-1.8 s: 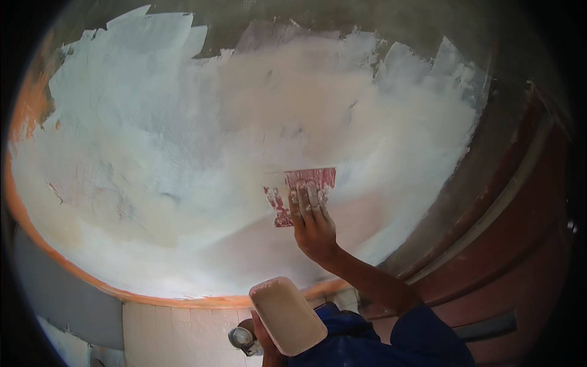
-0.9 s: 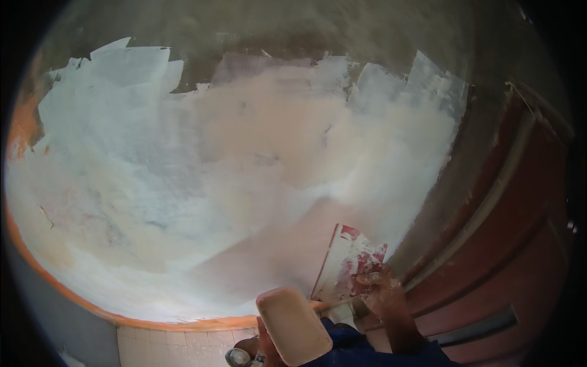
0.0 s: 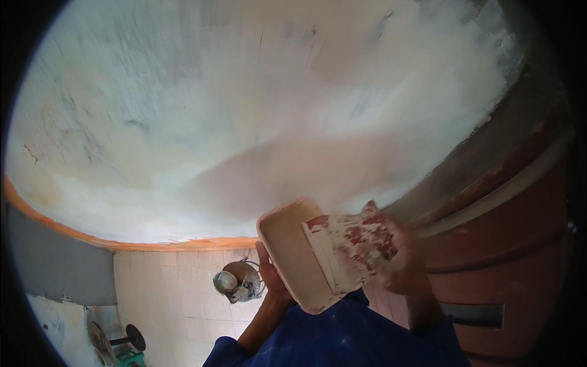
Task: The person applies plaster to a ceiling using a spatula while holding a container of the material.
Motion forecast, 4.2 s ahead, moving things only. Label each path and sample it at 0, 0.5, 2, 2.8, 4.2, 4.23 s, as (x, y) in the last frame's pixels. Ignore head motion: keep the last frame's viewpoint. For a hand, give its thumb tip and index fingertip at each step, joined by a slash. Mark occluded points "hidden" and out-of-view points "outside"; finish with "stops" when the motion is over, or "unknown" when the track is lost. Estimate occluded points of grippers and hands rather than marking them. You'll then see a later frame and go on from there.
red plaster-covered spatula: (349, 249) (314, 259) (326, 253) (494, 80) hidden hidden
pink rectangular plaster container: (298, 256) (306, 264) (317, 254) (327, 241) stops
left hand: (254, 247)/(286, 226) (264, 256)/(288, 242) (265, 243)/(295, 226) (285, 230)/(322, 215) (289, 219)/(322, 208) (288, 220)/(321, 208)
right hand: (360, 245)/(362, 223) (326, 277)/(327, 243) (336, 251)/(332, 237) (504, 112)/(503, 95) unknown

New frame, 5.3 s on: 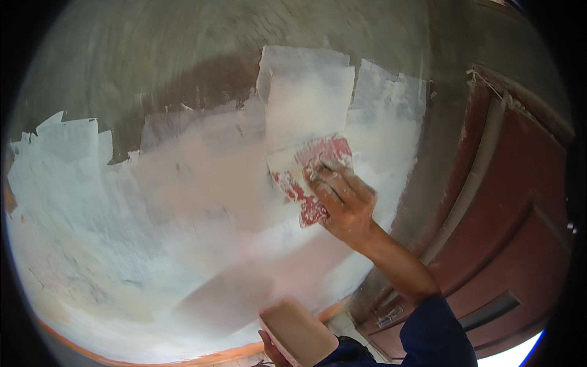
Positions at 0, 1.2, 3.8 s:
red plaster-covered spatula: (310, 174) (304, 136) (301, 200)
left hand: (263, 330)/(287, 314) (261, 343)/(281, 324) unknown
right hand: (323, 185)/(312, 172) (317, 175)/(301, 137) (316, 213)/(308, 202)

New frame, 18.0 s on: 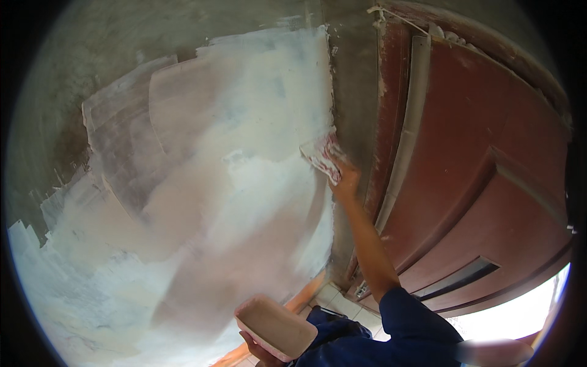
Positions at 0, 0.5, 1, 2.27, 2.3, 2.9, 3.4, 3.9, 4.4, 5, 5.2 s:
red plaster-covered spatula: (323, 155) (320, 44) (322, 166) (340, 137) (343, 122) (324, 131) (325, 86) (326, 165) (316, 95) (341, 138) (312, 94)
right hand: (332, 168)/(329, 150) (326, 72)/(329, 41) (329, 178)/(325, 159) (353, 158)/(348, 133) (352, 145)/(348, 117) (332, 138)/(326, 123) (333, 108)/(332, 83) (335, 174)/(331, 155) (321, 107)/(320, 89) (343, 159)/(346, 135) (319, 121)/(320, 91)

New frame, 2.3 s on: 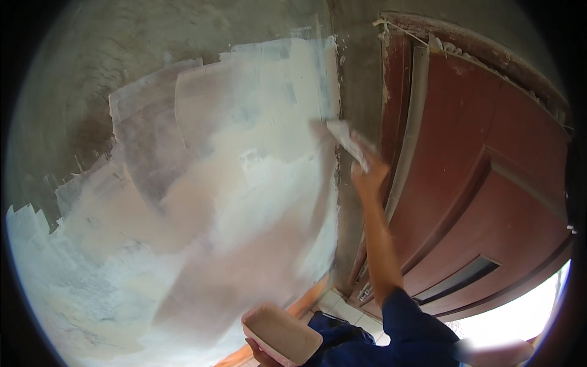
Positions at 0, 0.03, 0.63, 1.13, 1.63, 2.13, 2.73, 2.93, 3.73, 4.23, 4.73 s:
red plaster-covered spatula: (348, 141) (351, 128) (333, 136) (335, 93) (334, 168) (326, 101) (349, 143) (323, 100) (329, 110) (318, 193) (303, 136)
right hand: (360, 162)/(355, 138) (359, 149)/(355, 123) (340, 142)/(335, 128) (342, 115)/(341, 91) (342, 178)/(339, 159) (330, 113)/(330, 96) (350, 163)/(353, 140) (329, 126)/(330, 99) (331, 137)/(332, 112) (321, 203)/(317, 187) (309, 151)/(306, 134)

